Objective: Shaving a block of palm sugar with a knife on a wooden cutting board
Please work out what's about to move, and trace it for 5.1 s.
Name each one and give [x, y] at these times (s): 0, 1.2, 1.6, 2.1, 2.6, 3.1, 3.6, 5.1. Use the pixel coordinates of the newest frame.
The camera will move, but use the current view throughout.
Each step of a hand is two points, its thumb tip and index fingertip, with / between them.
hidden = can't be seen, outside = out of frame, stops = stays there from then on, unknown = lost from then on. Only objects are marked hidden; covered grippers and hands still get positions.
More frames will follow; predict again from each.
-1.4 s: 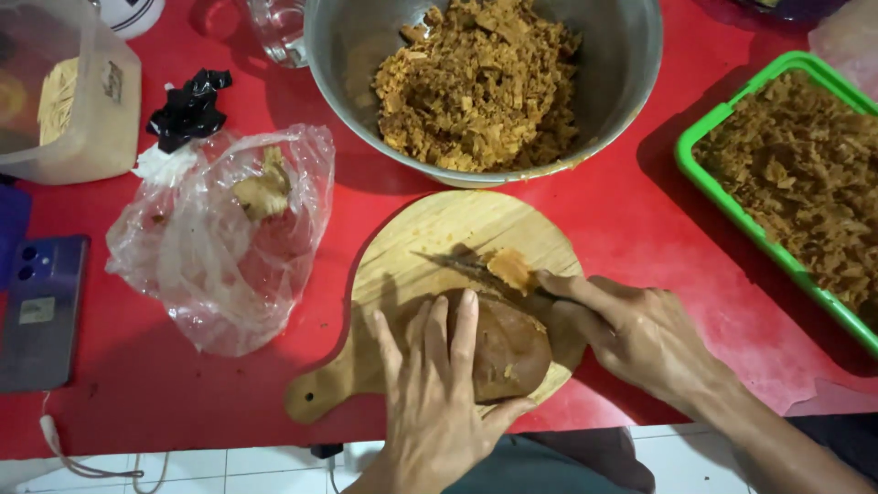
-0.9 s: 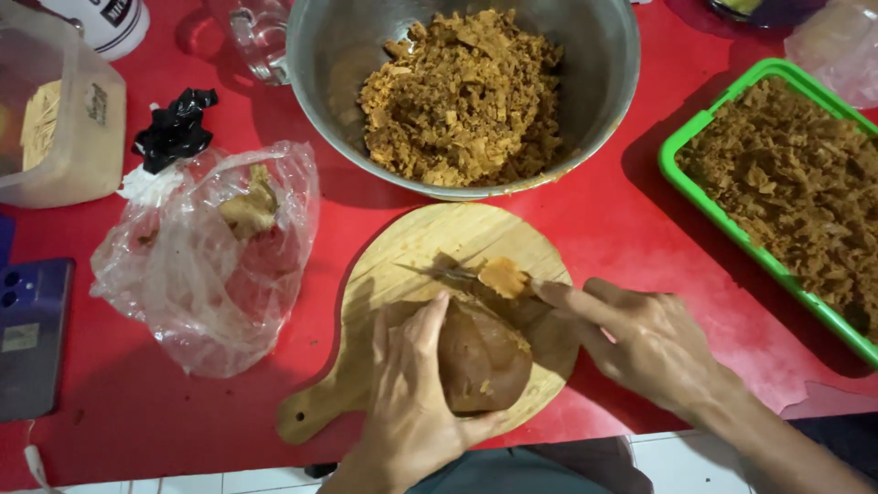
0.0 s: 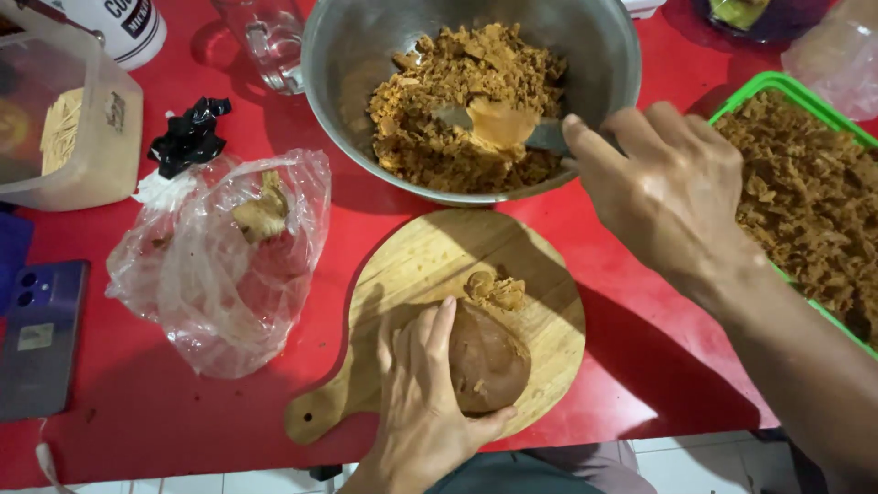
kitchen knife with dark handle: [539, 134] [604, 219] [641, 314] [565, 310] [535, 330] [525, 327] stops
left hand: [513, 411]/[448, 304] [436, 199]/[385, 115] [446, 220]/[380, 129] [525, 409]/[437, 300] [520, 419]/[462, 315] [508, 431]/[471, 297] [504, 443]/[477, 313] [504, 450]/[477, 329]
right hand: [589, 139]/[571, 126] [630, 240]/[638, 256] [675, 342]/[682, 354] [592, 346]/[598, 321] [569, 362]/[571, 350] [561, 351]/[562, 349] [553, 352]/[552, 341] [574, 351]/[557, 349]

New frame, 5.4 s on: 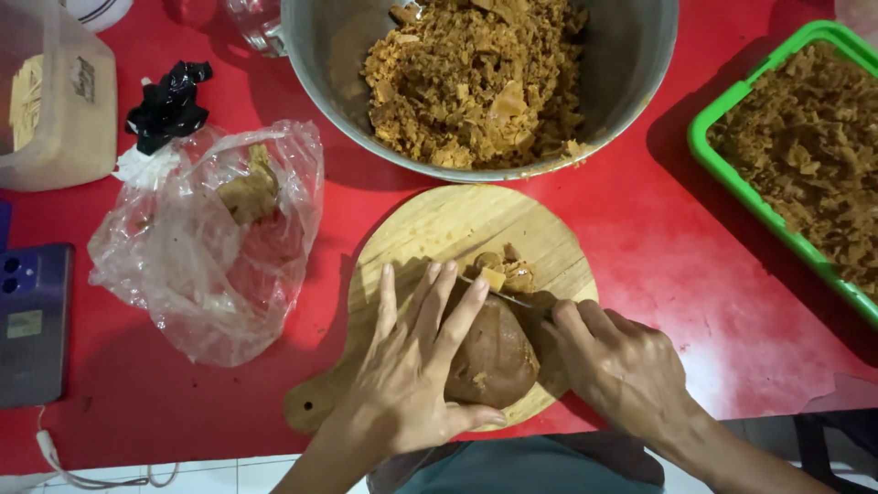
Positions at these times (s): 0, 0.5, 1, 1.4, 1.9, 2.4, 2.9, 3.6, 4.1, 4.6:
kitchen knife with dark handle: [530, 307] [527, 315] [519, 293] [528, 320] [525, 302] [527, 315] [532, 319] [537, 310] [520, 295] [529, 304]
left hand: [503, 424]/[482, 283] [492, 423]/[475, 322] [498, 419]/[450, 264] [518, 441]/[482, 302] [510, 427]/[472, 267] [513, 447]/[464, 313] [519, 471]/[462, 305] [515, 451]/[451, 292] [505, 418]/[449, 273] [509, 421]/[463, 280]
right hand: [549, 327]/[567, 326] [576, 327]/[563, 324] [535, 314]/[556, 309] [562, 340]/[561, 331] [540, 325]/[561, 321] [563, 327]/[562, 322] [569, 336]/[569, 330] [561, 330]/[572, 319] [532, 313]/[553, 301] [557, 322]/[556, 305]

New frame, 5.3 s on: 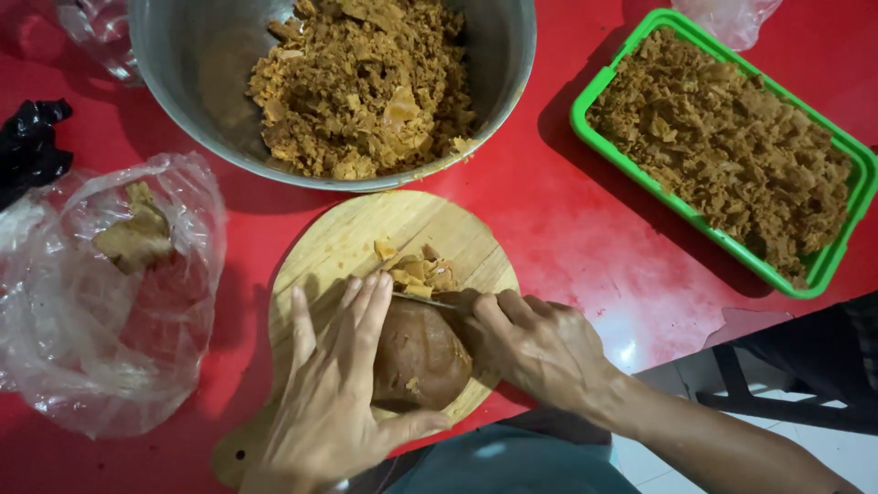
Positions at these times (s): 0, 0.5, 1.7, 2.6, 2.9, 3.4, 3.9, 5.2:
kitchen knife with dark handle: [453, 306] [470, 324] [442, 296] [445, 296] [449, 316] [446, 302] stops
dome-shaped brown palm sugar block: [410, 355] [403, 363] [408, 355] [403, 368] stops
left hand: [448, 422]/[384, 286] [462, 462]/[393, 309] [437, 404]/[362, 283] [422, 394]/[357, 283] [441, 454]/[354, 329] [429, 422]/[355, 307] [427, 416]/[358, 294] [419, 422]/[336, 298]
right hand: [472, 316]/[487, 314] [520, 346]/[507, 341] [461, 312]/[468, 293] [459, 313]/[469, 291] [474, 324]/[481, 309] [462, 321]/[478, 307] [472, 327]/[485, 315] [471, 321]/[471, 296]

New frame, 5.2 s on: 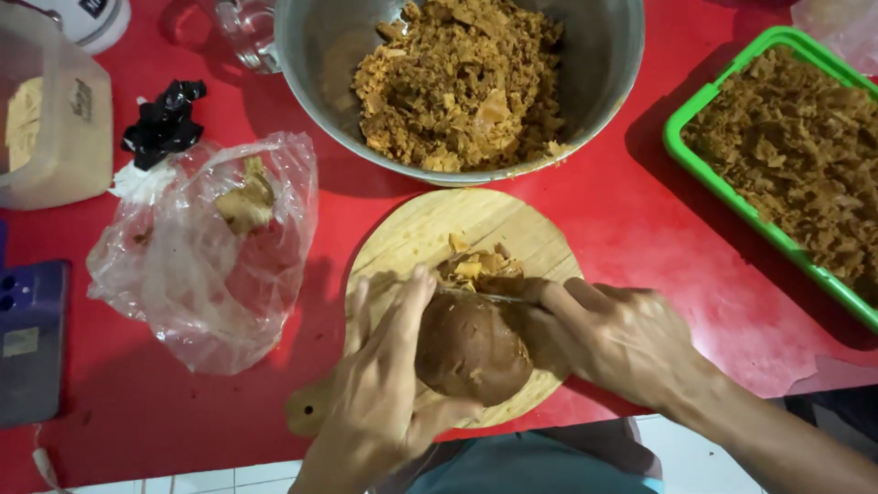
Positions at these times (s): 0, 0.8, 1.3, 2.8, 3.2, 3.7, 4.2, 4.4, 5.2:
dome-shaped brown palm sugar block: [471, 349] [469, 356] [478, 352] [471, 357] [468, 352] [465, 362] [470, 359] [469, 369] [464, 350]
left hand: [484, 403]/[422, 276] [491, 417]/[431, 289] [493, 370]/[445, 254] [476, 380]/[413, 267] [484, 392]/[423, 267] [480, 435]/[421, 296] [471, 366]/[409, 264] [472, 402]/[409, 282] [492, 444]/[417, 316]
right hand: [538, 320]/[540, 295] [546, 336]/[552, 314] [535, 323]/[536, 295] [521, 309]/[539, 299] [533, 326]/[546, 313] [543, 328]/[550, 312] [517, 307]/[528, 295] [525, 317]/[524, 289] [536, 325]/[536, 295]

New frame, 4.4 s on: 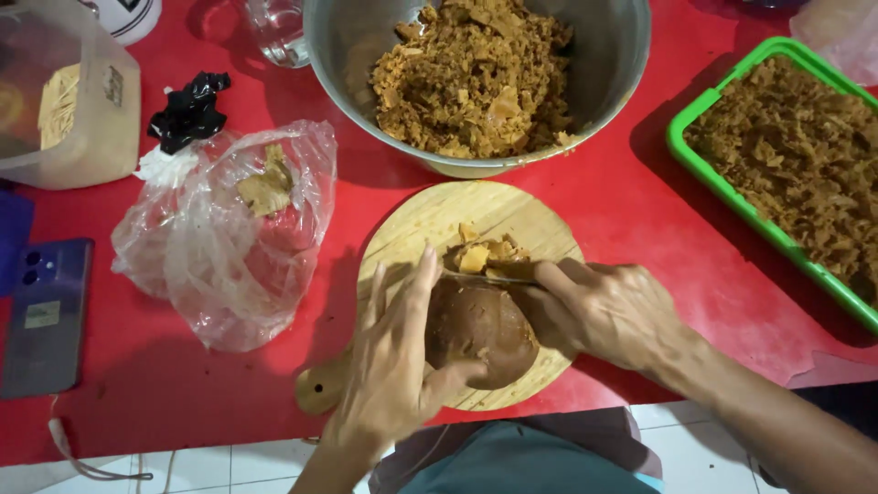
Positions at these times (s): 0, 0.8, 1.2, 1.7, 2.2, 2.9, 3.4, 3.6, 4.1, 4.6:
kitchen knife with dark handle: [514, 285] [522, 290] [509, 278] [517, 287] [525, 301] [524, 296] [514, 283] [517, 284] [510, 280] [523, 294]
dome-shaped brown palm sugar block: [479, 335] [474, 320] [475, 326] [471, 321] [468, 316] [467, 315] [477, 331] [478, 339] [477, 330] [473, 324]
left hand: [482, 366]/[425, 253] [499, 410]/[430, 286] [475, 348]/[421, 246] [473, 374]/[421, 263] [490, 402]/[429, 275] [480, 393]/[423, 258] [480, 341]/[426, 242] [484, 347]/[428, 242] [482, 343]/[418, 244] [494, 362]/[447, 247]
right hand: [531, 297]/[530, 272] [541, 303]/[542, 276] [522, 289]/[536, 278] [536, 305]/[542, 280] [545, 316]/[558, 305] [545, 312]/[534, 280] [527, 298]/[542, 284] [532, 299]/[546, 283] [525, 291]/[544, 284] [546, 308]/[557, 301]

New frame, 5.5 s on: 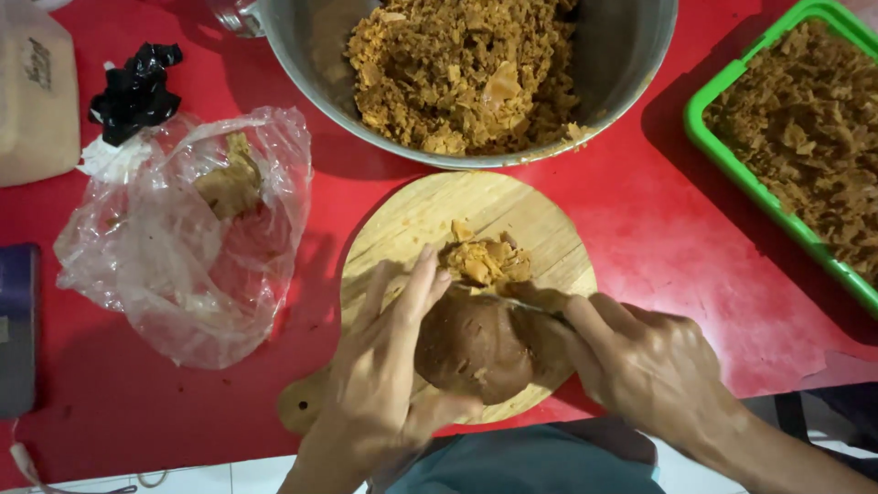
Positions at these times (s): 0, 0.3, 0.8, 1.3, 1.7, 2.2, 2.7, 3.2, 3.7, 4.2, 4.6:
kitchen knife with dark handle: [539, 312] [531, 312] [542, 317] [537, 310] [517, 300] [526, 306] [511, 289] [516, 299] [524, 308] [514, 297] [536, 310]
dome-shaped brown palm sugar block: [473, 347] [472, 349] [476, 366] [481, 359] [477, 358] [480, 372] [478, 372] [471, 365] [467, 369] [477, 372] [483, 384]
left hand: [482, 410]/[430, 256] [476, 382]/[420, 249] [483, 437]/[427, 281] [484, 411]/[427, 263] [467, 378]/[407, 251] [484, 449]/[408, 294] [468, 384]/[404, 266] [479, 418]/[396, 293] [478, 450]/[394, 300] [467, 381]/[398, 271] [492, 434]/[418, 295]
right hand: [562, 330]/[564, 311] [548, 323]/[568, 327] [559, 340]/[566, 321] [552, 330]/[538, 290] [535, 314]/[541, 297] [542, 324]/[552, 302] [525, 303]/[542, 289] [533, 314]/[552, 301] [546, 326]/[545, 292] [529, 309]/[547, 297] [555, 328]/[567, 305]

